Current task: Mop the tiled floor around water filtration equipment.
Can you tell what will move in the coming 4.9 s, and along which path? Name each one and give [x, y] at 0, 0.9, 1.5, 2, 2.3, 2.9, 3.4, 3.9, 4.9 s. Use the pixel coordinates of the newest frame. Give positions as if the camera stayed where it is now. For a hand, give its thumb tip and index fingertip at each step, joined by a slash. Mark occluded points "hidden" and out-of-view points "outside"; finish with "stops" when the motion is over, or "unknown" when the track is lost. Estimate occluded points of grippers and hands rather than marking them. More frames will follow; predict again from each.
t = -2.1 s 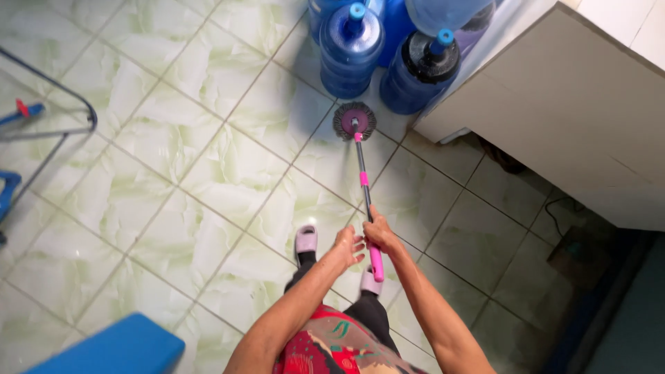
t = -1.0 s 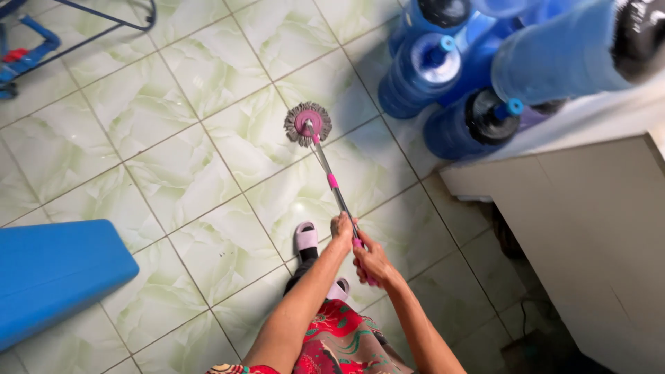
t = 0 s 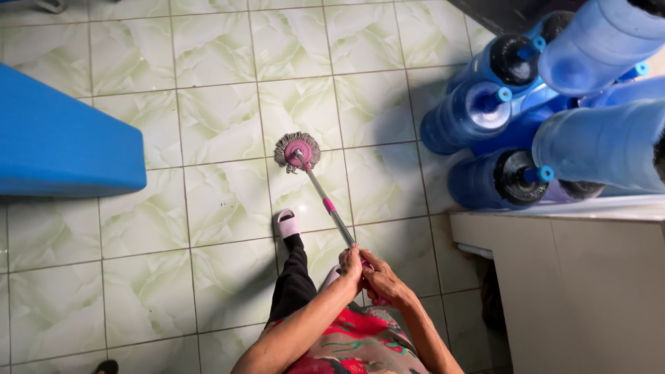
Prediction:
pink spin mop: [328, 205] [232, 89] [236, 136] [221, 166] [187, 131] [150, 104] [139, 69] outside outside
left hand: [353, 243]/[361, 252] [266, 128]/[277, 137] [278, 174]/[288, 177] [266, 192]/[275, 193] [232, 163]/[241, 166] [202, 139]/[212, 144] [180, 101]/[192, 112] [130, 9]/[146, 26] [139, 6]/[140, 12]
right hand: [363, 268]/[359, 250] [251, 128]/[246, 126] [267, 174]/[263, 168] [265, 198]/[263, 190] [223, 166]/[223, 159] [181, 139]/[181, 134] [170, 108]/[174, 104] [122, 10]/[122, 12] [140, 14]/[143, 11]

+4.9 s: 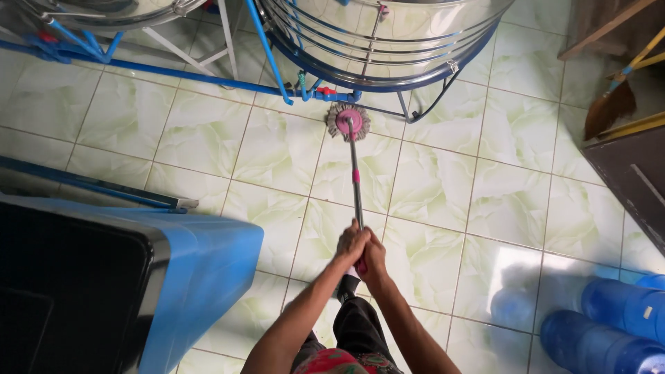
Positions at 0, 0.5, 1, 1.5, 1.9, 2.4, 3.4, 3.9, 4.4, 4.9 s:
pink spin mop: [355, 177] [376, 198] [377, 171] [354, 171] [354, 172] [403, 226] [502, 175] [502, 211] [509, 287] [555, 222]
left hand: [367, 231]/[356, 220] [379, 269]/[366, 248] [383, 234]/[370, 218] [374, 231]/[360, 221] [374, 233]/[357, 220] [412, 290]/[395, 269] [492, 217]/[480, 220] [492, 261]/[477, 255] [507, 348]/[495, 335] [538, 264]/[531, 265]
right hand: [363, 234]/[361, 224] [376, 270]/[376, 260] [378, 233]/[380, 224] [371, 237]/[371, 225] [372, 237]/[372, 225] [412, 296]/[408, 282] [490, 218]/[485, 208] [489, 266]/[490, 254] [504, 356]/[502, 341] [538, 267]/[534, 258]

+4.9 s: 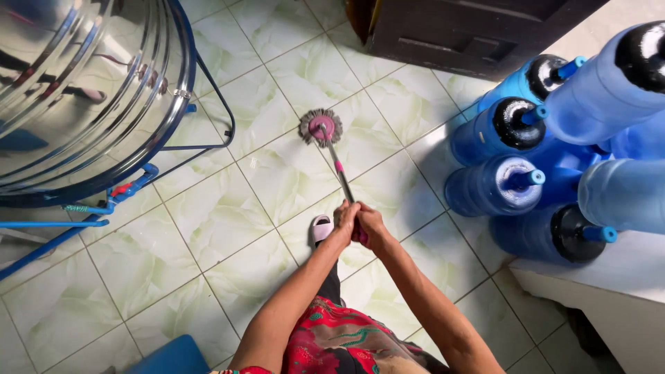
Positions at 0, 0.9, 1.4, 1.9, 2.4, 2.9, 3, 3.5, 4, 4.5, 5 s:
pink spin mop: [339, 166] [415, 197] [420, 157] [432, 110] [461, 98] [455, 120] [449, 115] [396, 98] [341, 74] [283, 39] outside
left hand: [356, 204]/[357, 206] [443, 249]/[425, 239] [443, 204]/[431, 203] [451, 159]/[438, 156] [475, 142]/[468, 147] [500, 161]/[476, 164] [497, 150]/[476, 153] [438, 124]/[424, 129] [381, 105]/[372, 106] [322, 58]/[317, 62] outside/[259, 5]
right hand: [353, 210]/[346, 206] [444, 257]/[438, 248] [443, 209]/[438, 200] [449, 162]/[444, 157] [472, 148]/[470, 141] [506, 164]/[496, 157] [500, 157]/[489, 150] [442, 125]/[434, 121] [384, 101]/[378, 97] [321, 64]/[315, 66] [267, 11]/[259, 11]

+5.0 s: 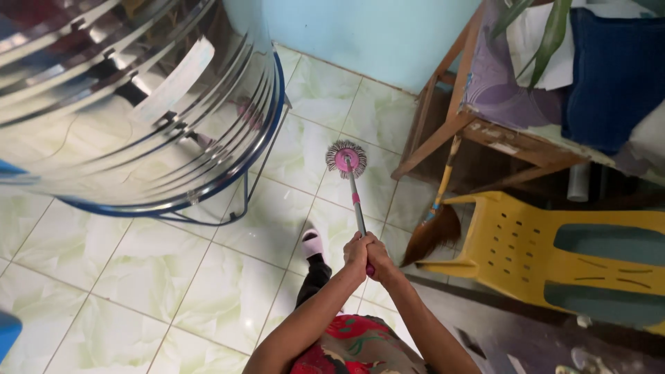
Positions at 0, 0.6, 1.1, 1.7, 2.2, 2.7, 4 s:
pink spin mop: [355, 197] [359, 124] [366, 61] [380, 66] [404, 82] [341, 33] [334, 66]
left hand: [370, 236]/[363, 231] [377, 151]/[371, 153] [381, 85]/[378, 90] [391, 99]/[385, 105] [414, 116]/[408, 116] [356, 70]/[356, 68] [370, 93]/[368, 94]
right hand: [364, 244]/[359, 237] [367, 161]/[362, 160] [373, 97]/[368, 101] [384, 107]/[379, 105] [408, 120]/[402, 122] [355, 76]/[352, 70] [367, 89]/[362, 87]

